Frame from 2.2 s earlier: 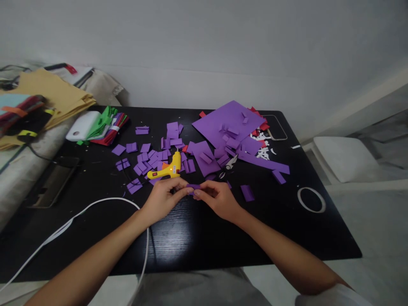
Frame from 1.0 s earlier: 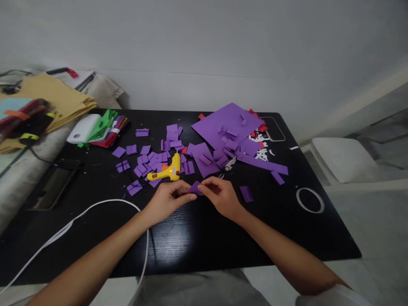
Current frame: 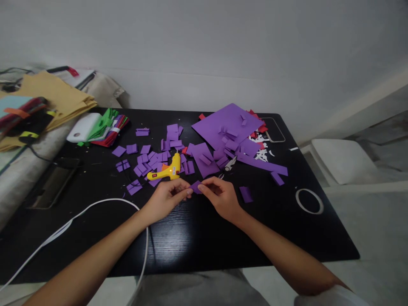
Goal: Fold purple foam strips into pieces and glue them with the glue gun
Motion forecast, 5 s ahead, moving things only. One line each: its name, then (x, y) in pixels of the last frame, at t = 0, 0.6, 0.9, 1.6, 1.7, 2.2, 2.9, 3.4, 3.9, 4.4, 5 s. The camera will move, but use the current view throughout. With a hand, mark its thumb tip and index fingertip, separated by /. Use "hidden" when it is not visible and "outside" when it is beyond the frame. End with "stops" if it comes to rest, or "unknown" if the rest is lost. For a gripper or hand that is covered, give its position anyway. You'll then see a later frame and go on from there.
small folded purple foam piece: (196, 187) (194, 190) (200, 184) (220, 159) (227, 158) (232, 154) (202, 180) (190, 185) (189, 184) (189, 186) (192, 187)
left hand: (192, 191)/(190, 194) (185, 185)/(193, 177) (193, 197)/(194, 196) (189, 192)/(189, 194) (191, 196)/(190, 198) (193, 205)/(193, 207) (177, 179)/(184, 173) (187, 187)/(187, 183) (185, 186)/(185, 182) (186, 188)/(184, 185) (188, 190)/(189, 181)
right hand: (198, 186)/(200, 188) (196, 190)/(197, 189) (203, 182)/(204, 182) (222, 164)/(225, 166) (226, 161)/(229, 164) (235, 155)/(234, 157) (205, 180)/(210, 181) (213, 171)/(210, 170) (217, 170)/(216, 167) (202, 184)/(204, 177) (201, 186)/(200, 179)

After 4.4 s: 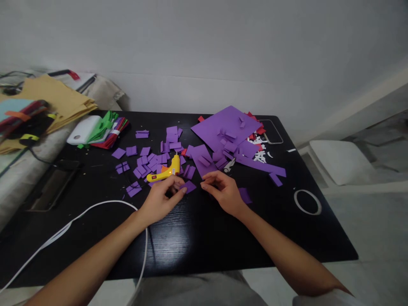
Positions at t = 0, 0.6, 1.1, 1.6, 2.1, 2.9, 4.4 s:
left hand: (185, 189)/(183, 186) (188, 191)/(189, 182) (189, 193)/(191, 185) (190, 193)/(190, 193) (190, 197)/(188, 200) (190, 196)/(187, 200) (188, 193)/(188, 195)
right hand: (201, 185)/(203, 179) (200, 187)/(199, 181) (196, 194)/(195, 189) (197, 193)/(198, 192) (194, 195)/(196, 196) stops

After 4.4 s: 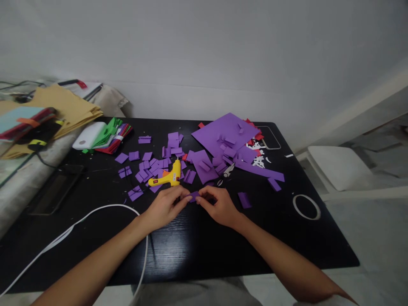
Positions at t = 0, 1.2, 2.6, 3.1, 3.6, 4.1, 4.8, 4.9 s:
wide purple foam strip: (204, 167) (204, 167) (204, 167) (195, 177) (194, 177) (195, 177) (199, 182) (199, 180)
left hand: (189, 197)/(189, 200) (189, 196)/(185, 201) (175, 182)/(171, 204) (174, 183)/(174, 200) (181, 192)/(174, 202) (181, 191)/(173, 201) stops
right hand: (196, 198)/(197, 200) (194, 195)/(197, 194) (202, 189)/(198, 187) (196, 187)/(196, 168) (196, 185)/(192, 178) (192, 186)/(191, 177) (199, 174)/(198, 175) (200, 169)/(199, 170)

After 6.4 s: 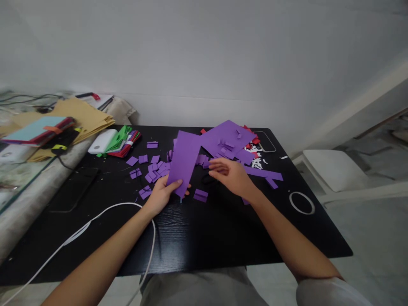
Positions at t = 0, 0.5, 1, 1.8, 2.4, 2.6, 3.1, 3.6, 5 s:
wide purple foam strip: (184, 162) (182, 161) (182, 161) (183, 162) (184, 162) (183, 162) (183, 162) (186, 164) (191, 190)
left hand: (184, 180)/(186, 182) (182, 179)/(184, 180) (181, 179)/(182, 179) (182, 179)/(184, 181) (184, 181)/(183, 182) (184, 180)/(183, 182) (184, 180)/(182, 183) (185, 182)/(185, 186) (189, 192)/(184, 189)
right hand: (209, 173)/(208, 164) (209, 186)/(207, 188) (214, 174)/(214, 177) (234, 153)/(236, 151) (251, 154)/(251, 146) (254, 143)/(251, 143) (216, 173)/(197, 230) (213, 197)/(196, 223) (209, 182)/(217, 188)

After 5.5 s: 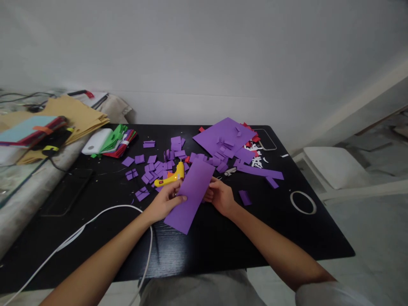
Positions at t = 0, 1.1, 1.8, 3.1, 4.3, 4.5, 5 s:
wide purple foam strip: (191, 195) (183, 209) (180, 206) (176, 230) (174, 223) stops
right hand: (208, 186)/(209, 187) (194, 195)/(194, 197) (204, 186)/(203, 192) (194, 191)/(197, 197) (194, 198)/(193, 193) stops

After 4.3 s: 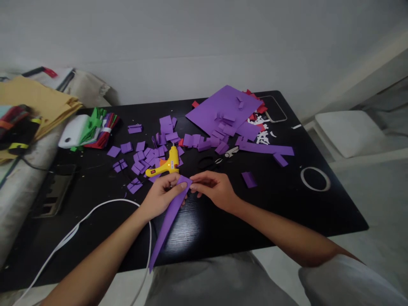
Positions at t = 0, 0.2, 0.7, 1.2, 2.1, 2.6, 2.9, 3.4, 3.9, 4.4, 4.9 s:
right hand: (191, 187)/(189, 181) (190, 189)/(190, 183) (190, 190)/(189, 184) (190, 190)/(189, 183) (190, 192)/(189, 185) (190, 193)/(189, 188) (190, 192)/(189, 186) (191, 191)/(190, 188) (191, 187)/(191, 187) (190, 190)/(194, 191) (193, 184)/(196, 187)

